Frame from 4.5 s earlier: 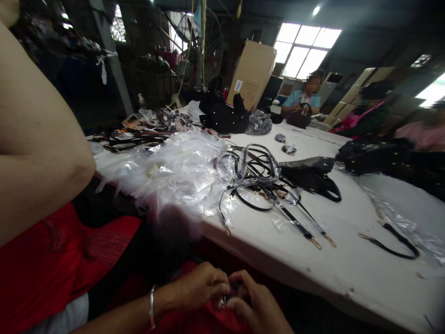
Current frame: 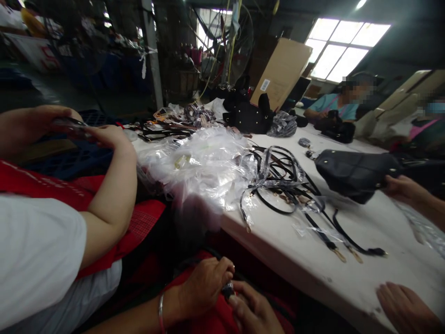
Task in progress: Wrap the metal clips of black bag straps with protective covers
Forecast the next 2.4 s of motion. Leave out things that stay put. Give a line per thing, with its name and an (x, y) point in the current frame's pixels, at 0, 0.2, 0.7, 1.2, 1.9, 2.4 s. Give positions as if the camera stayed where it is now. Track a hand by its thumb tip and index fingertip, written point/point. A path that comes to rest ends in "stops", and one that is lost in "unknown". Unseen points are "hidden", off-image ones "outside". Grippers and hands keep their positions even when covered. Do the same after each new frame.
black bag strap with metal clips: (228, 290) (226, 292) (227, 285) (229, 286) (227, 287) (225, 278)
clear plastic sleeve: (227, 289) (225, 291) (227, 283) (228, 285) (226, 287) (224, 278)
right hand: (231, 296)/(223, 297) (229, 294)/(222, 294) (234, 286)/(226, 289) (235, 286)/(228, 290) (227, 291)/(222, 281) (231, 291)/(224, 283)

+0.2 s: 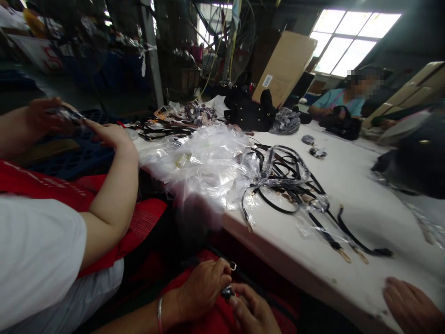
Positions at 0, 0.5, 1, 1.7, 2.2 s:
black bag strap with metal clips: (227, 292) (229, 285) (231, 285) (228, 287) (226, 278)
clear plastic sleeve: (227, 291) (228, 283) (230, 284) (228, 287) (225, 278)
left hand: (227, 276)/(230, 280) (221, 287)/(222, 289) (221, 292)/(227, 293) (225, 290)/(226, 297) (219, 285)/(219, 289)
right hand: (230, 294)/(223, 294) (235, 286)/(227, 289) (236, 286)/(229, 290) (228, 291)/(223, 280) (232, 291)/(225, 283)

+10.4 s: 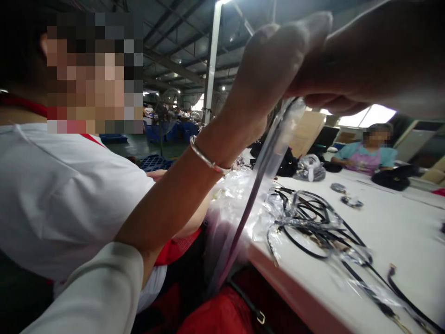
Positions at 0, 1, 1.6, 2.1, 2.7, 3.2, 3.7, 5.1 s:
black bag strap with metal clips: (256, 190) (295, 269) (372, 309) outside (297, 315) (275, 303) (272, 302) (271, 255)
clear plastic sleeve: (264, 181) (282, 271) (347, 295) (343, 330) (296, 309) (276, 305) (274, 304) (272, 254)
left hand: (305, 43)/(305, 67) (264, 287)/(257, 291) outside outside (305, 321)/outside (277, 309)/(280, 314) (275, 300)/(274, 310) (276, 248)/(277, 258)

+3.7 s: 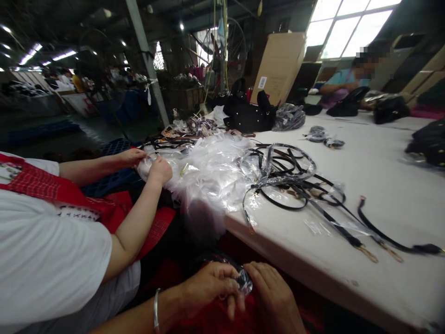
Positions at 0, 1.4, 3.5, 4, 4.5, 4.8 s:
black bag strap with metal clips: (242, 281) (237, 235) (223, 265) (223, 266) (235, 264) (225, 240)
clear plastic sleeve: (244, 283) (239, 233) (224, 265) (223, 266) (234, 266) (226, 244)
left hand: (242, 285)/(243, 292) (239, 228)/(242, 238) (216, 272)/(213, 272) (214, 276)/(210, 282) (229, 268)/(226, 288) (222, 231)/(223, 251)
right hand: (257, 283)/(245, 270) (233, 250)/(223, 244) (231, 276)/(235, 283) (243, 252)/(249, 266) (249, 257)/(255, 270) (237, 238)/(231, 251)

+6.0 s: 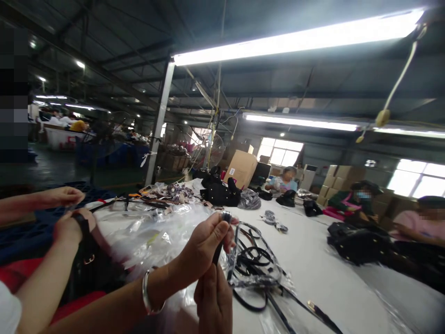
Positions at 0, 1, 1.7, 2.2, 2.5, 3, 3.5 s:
black bag strap with metal clips: (222, 234) (194, 325) outside (196, 249) (208, 205) (197, 231) (199, 248)
clear plastic sleeve: (225, 227) (196, 331) outside (199, 249) (211, 199) (197, 229) (200, 246)
left hand: (228, 220)/(236, 224) outside outside (194, 227)/(200, 253) (201, 184)/(217, 206) (193, 206)/(205, 219) (200, 253)/(204, 259)
right hand: (211, 264)/(196, 268) outside outside (204, 255)/(196, 266) (199, 242)/(190, 240) (191, 259)/(180, 271) (189, 280)/(180, 300)

